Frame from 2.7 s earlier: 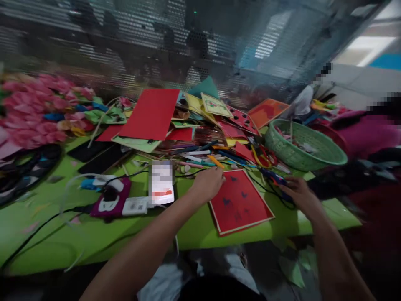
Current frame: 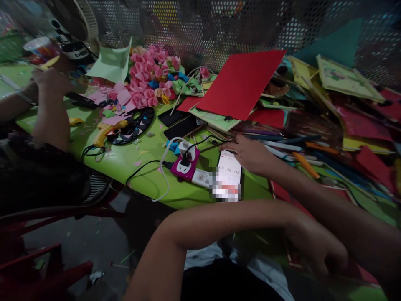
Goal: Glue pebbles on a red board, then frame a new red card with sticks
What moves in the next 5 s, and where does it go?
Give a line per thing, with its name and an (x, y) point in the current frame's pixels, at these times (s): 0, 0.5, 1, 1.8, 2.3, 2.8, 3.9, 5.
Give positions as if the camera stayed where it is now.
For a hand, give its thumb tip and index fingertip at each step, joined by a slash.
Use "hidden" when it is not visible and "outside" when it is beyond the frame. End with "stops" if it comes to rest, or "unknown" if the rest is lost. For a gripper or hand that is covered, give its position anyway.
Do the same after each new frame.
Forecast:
small pale pebble: hidden hidden (390, 245) (390, 185) (370, 170) (347, 165) stops
left hand: (327, 280)/(317, 269) (336, 276)/(343, 276) outside/(388, 249) outside/(382, 181) (397, 174)/(363, 166) (369, 167)/(340, 161) (370, 170)/(336, 162) (375, 172)/(335, 163)
right hand: (237, 150)/(221, 149) (288, 154)/(271, 144) outside outside outside unknown

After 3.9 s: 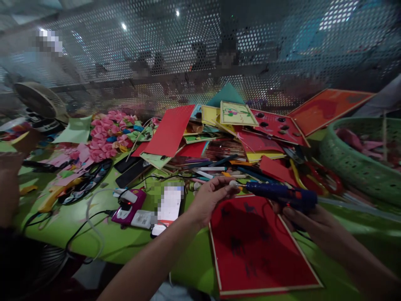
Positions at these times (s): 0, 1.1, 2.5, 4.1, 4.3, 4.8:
blue hot glue gun: (285, 196) (285, 197) (319, 191) (316, 190) (318, 189) (320, 183)
left hand: (237, 186)/(233, 181) (238, 187)/(233, 182) (233, 197)/(231, 194) (228, 213)/(230, 217) (228, 213)/(229, 215) (230, 212)/(230, 211)
right hand: (279, 207)/(275, 210) (279, 208)/(276, 213) (310, 203)/(300, 201) (313, 203)/(307, 211) (310, 199)/(302, 206) (313, 194)/(302, 193)

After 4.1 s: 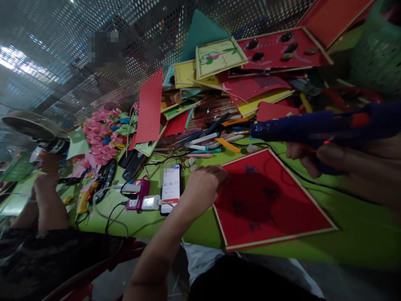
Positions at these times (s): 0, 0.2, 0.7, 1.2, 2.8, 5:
blue hot glue gun: (323, 130) (327, 127) (329, 118) (327, 120) (369, 99) hidden
whitish pebble: hidden hidden hidden hidden (234, 143) (164, 204)
left hand: (226, 180)/(229, 183) (225, 180)/(228, 182) (226, 180)/(227, 178) (227, 179)/(228, 183) (238, 140)/(239, 137) (164, 207)/(170, 201)
right hand: (315, 150)/(312, 159) (310, 146)/(304, 155) (315, 137)/(305, 139) (317, 137)/(309, 141) (347, 119)/(320, 133) unknown

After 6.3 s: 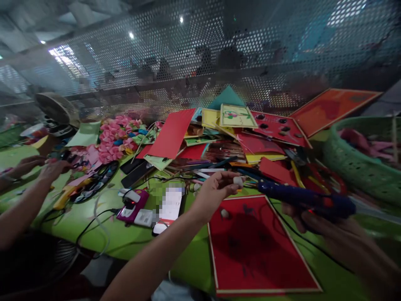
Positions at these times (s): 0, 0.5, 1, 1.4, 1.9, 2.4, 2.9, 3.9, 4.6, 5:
blue hot glue gun: (310, 201) (296, 202) (294, 202) (294, 202) (294, 202) (295, 201) (295, 201) (312, 194) (327, 191) (324, 191)
whitish pebble: (238, 181) (237, 184) (237, 184) (236, 185) (237, 186) (238, 188) (237, 185) (238, 187) (254, 208) (253, 208)
left hand: (246, 185)/(238, 177) (244, 188)/(237, 181) (243, 189)/(237, 181) (243, 188)/(236, 181) (244, 190)/(233, 183) (244, 191)/(234, 184) (242, 188)/(233, 182) (244, 190)/(237, 183) (254, 209)/(252, 210) (250, 209)/(249, 208)
right hand: (297, 212)/(291, 211) (286, 214)/(289, 217) (285, 216)/(288, 216) (286, 215)/(286, 215) (286, 216)/(285, 216) (285, 213)/(287, 216) (284, 214)/(292, 217) (299, 206)/(294, 208) (314, 201)/(304, 203) (312, 201)/(303, 202)

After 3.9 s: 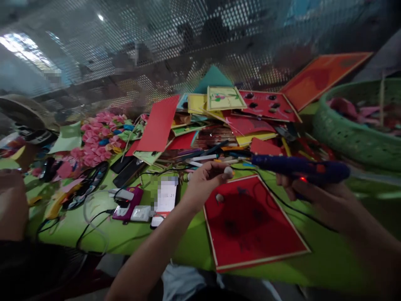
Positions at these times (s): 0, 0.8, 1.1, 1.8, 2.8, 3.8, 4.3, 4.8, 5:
blue hot glue gun: (301, 170) (314, 164) (312, 165) (308, 164) (313, 161) hidden hidden (315, 161) (313, 158)
whitish pebble: (228, 172) (246, 190) (245, 190) (244, 190) (246, 189) (243, 192) stops
rounded gray-beige pebble: hidden (196, 183) (196, 183) (196, 183) (196, 183) hidden hidden (228, 170) (243, 169)
left hand: (234, 175)/(227, 169) (247, 191)/(245, 193) (244, 191)/(242, 191) (242, 192)/(241, 195) (244, 190)/(243, 191) (209, 174)/(213, 174) (192, 190)/(197, 187) (227, 168)/(229, 167) (252, 173)/(243, 167)
right hand: (288, 183)/(284, 185) (302, 176)/(293, 179) (300, 177)/(292, 178) (297, 179)/(293, 180) (305, 178)/(301, 179) unknown

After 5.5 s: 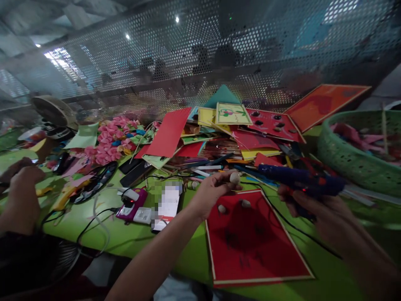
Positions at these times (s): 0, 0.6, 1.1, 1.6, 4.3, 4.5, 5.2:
blue hot glue gun: (301, 181) (291, 189) (289, 188) hidden hidden hidden (323, 174)
rounded gray-beige pebble: (234, 178) (228, 175) (229, 176) (230, 177) (232, 177) (231, 176) (255, 193)
left hand: (243, 184)/(238, 176) (238, 179)/(236, 171) (241, 180)/(236, 172) (240, 181)/(237, 173) (239, 182)/(236, 173) (237, 180)/(234, 172) (254, 198)/(249, 186)
right hand: (287, 192)/(284, 192) (279, 201)/(278, 204) (277, 200)/(278, 202) unknown

